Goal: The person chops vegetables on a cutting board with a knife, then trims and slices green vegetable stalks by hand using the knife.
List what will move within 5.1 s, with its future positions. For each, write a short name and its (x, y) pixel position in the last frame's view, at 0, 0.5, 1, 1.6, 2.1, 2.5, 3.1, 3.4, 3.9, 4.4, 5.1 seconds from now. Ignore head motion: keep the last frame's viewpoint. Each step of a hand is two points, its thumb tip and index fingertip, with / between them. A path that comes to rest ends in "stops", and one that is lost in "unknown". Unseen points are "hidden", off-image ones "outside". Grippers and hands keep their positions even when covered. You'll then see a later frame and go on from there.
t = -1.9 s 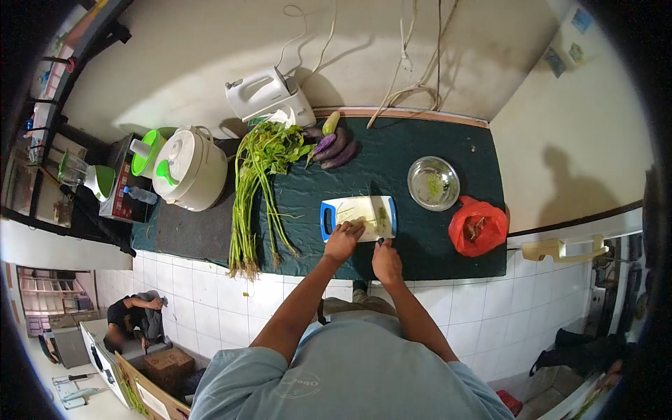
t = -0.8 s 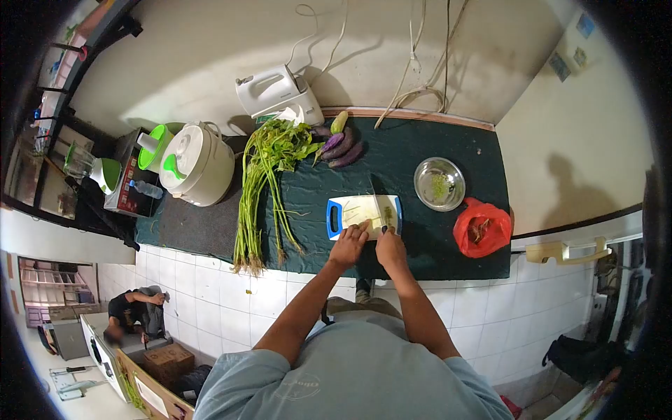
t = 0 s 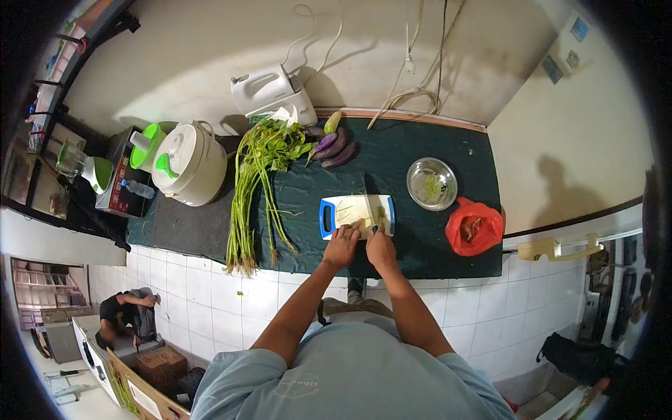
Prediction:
left hand: (354, 243)/(359, 231) (354, 243)/(358, 232) (355, 240)/(357, 229) (358, 240)/(360, 222) (359, 226)/(359, 223) (355, 219)/(353, 217) (356, 221)/(355, 218) (359, 229)/(357, 223) (355, 238)/(358, 225) stops

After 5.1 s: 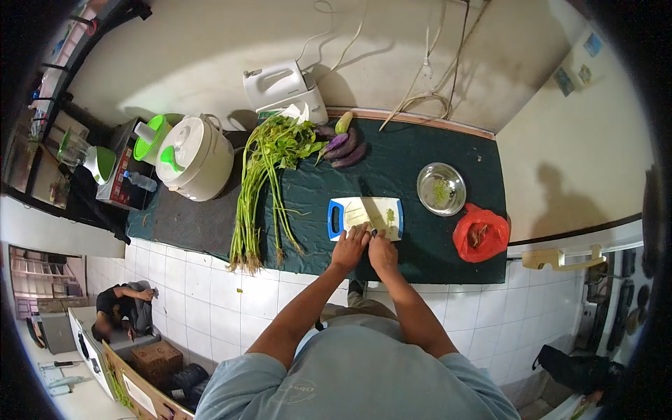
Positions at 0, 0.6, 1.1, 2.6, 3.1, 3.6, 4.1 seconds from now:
kitchen knife with black handle: (365, 209) (366, 210) (377, 207) (383, 222) (384, 212) stops
left hand: (361, 244)/(366, 232) (361, 246)/(367, 229) (361, 246)/(366, 233) (357, 226)/(362, 219) (361, 234)/(371, 224) (368, 224)/(369, 222) (366, 224)/(360, 219)
right hand: (372, 237)/(381, 236) (372, 239)/(380, 237) (382, 235)/(389, 233) (388, 250)/(395, 253) (384, 239)/(393, 242) (382, 234)/(390, 234) (381, 236)/(387, 239)

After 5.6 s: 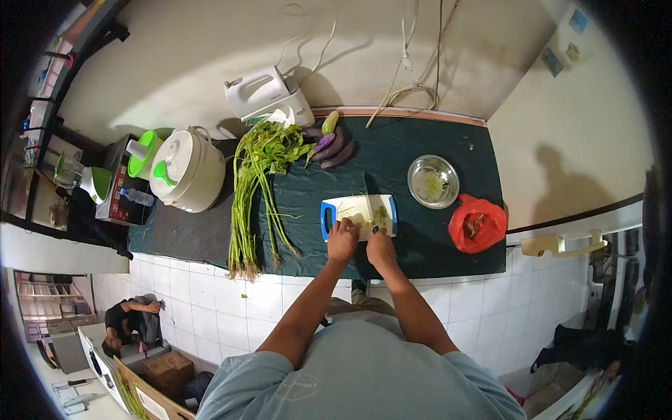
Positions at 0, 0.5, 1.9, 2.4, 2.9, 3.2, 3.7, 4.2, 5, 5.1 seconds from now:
thin green vegetable stalk pieces: (358, 220) (356, 224) (355, 227) (356, 228) (354, 225) (352, 225) (353, 223) (344, 212) (350, 204) (353, 207)
left hand: (357, 232)/(357, 228) (354, 238)/(358, 226) (357, 239)/(358, 229) (356, 238)/(358, 227) (351, 235)/(356, 226) (349, 235)/(356, 226) (347, 235)/(355, 225) (343, 229)/(348, 219) (352, 216)/(350, 211) (357, 219)/(356, 215)

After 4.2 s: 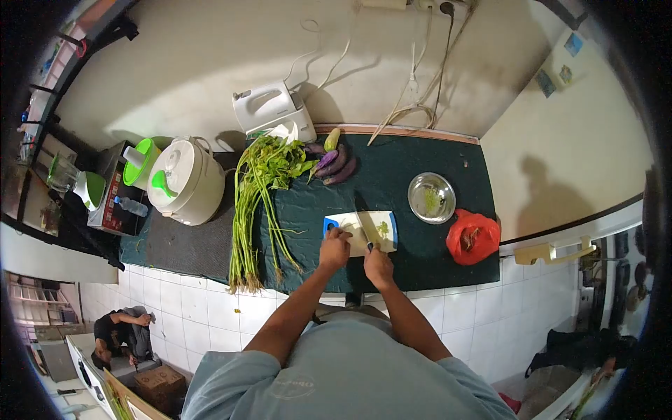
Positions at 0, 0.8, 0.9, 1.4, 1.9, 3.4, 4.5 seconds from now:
kitchen knife with black handle: (363, 222) (377, 227) (380, 224) (375, 227) (373, 222) (369, 221) (368, 225)
thin green vegetable stalk pieces: (348, 228) (353, 220) (356, 223) (362, 232) stops
left hand: (347, 244)/(351, 235) (355, 231)/(353, 227) (360, 235)/(359, 230) (357, 243)/(361, 235) (355, 253)/(359, 241) (354, 249)/(359, 240) (356, 239)/(355, 236)
right hand: (367, 251)/(376, 249) (379, 256)/(386, 255) (382, 254)/(389, 253) (378, 254)/(386, 252) (375, 252)/(383, 248) (374, 252)/(384, 246) (370, 252)/(377, 251)

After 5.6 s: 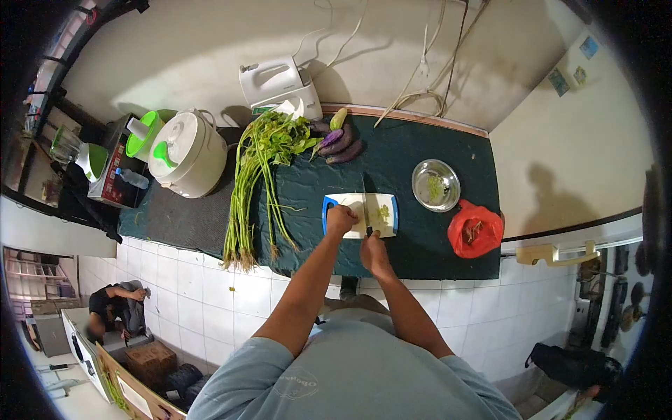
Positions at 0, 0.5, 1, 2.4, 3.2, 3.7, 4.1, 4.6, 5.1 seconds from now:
kitchen knife with black handle: (366, 207) (364, 206) (363, 200) (359, 205) (367, 207) (387, 232) (399, 229) (392, 232) (359, 242)
left hand: (358, 221)/(353, 218) (357, 221)/(352, 218) (357, 219)/(352, 217) (355, 219)/(353, 218) (362, 221)/(365, 217) (373, 217)/(393, 208) (370, 237)/(387, 210) (355, 229)/(372, 205) (333, 217)/(332, 211)
right hand: (366, 235)/(373, 236) (365, 234)/(372, 236) (366, 230)/(370, 234) (363, 232)/(368, 235) (373, 239)/(382, 235) (395, 259)/(405, 254) (400, 256)/(404, 261) (397, 256)/(394, 268) (371, 270)/(380, 275)

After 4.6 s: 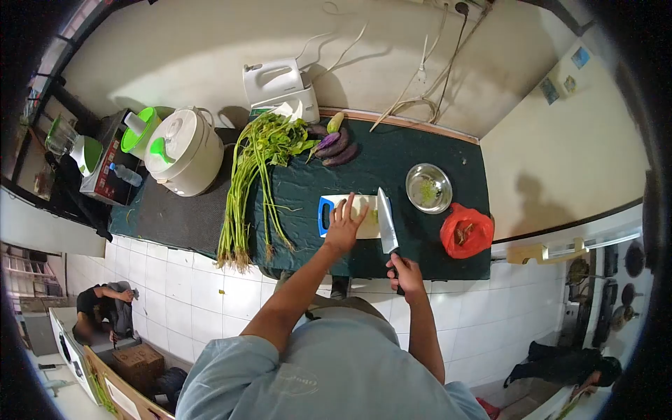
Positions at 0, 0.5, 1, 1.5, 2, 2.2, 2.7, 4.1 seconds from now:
kitchen knife with black handle: (388, 231) (355, 241) (379, 232) (375, 236) (377, 236) (376, 237) (376, 232) (372, 216)
left hand: (351, 228)/(368, 206) (329, 217)/(328, 211) (334, 213)/(331, 206) (336, 211)/(336, 205) (341, 214)/(341, 207) (348, 222)/(351, 215) (352, 226)/(357, 209) (351, 228)/(349, 220)
right hand: (393, 254)/(390, 266) (367, 269)/(375, 274) (377, 260)/(384, 267) (379, 269)/(388, 274) (381, 267)/(388, 274) (380, 268)/(387, 274) (379, 264)/(385, 270) (373, 246)/(381, 251)

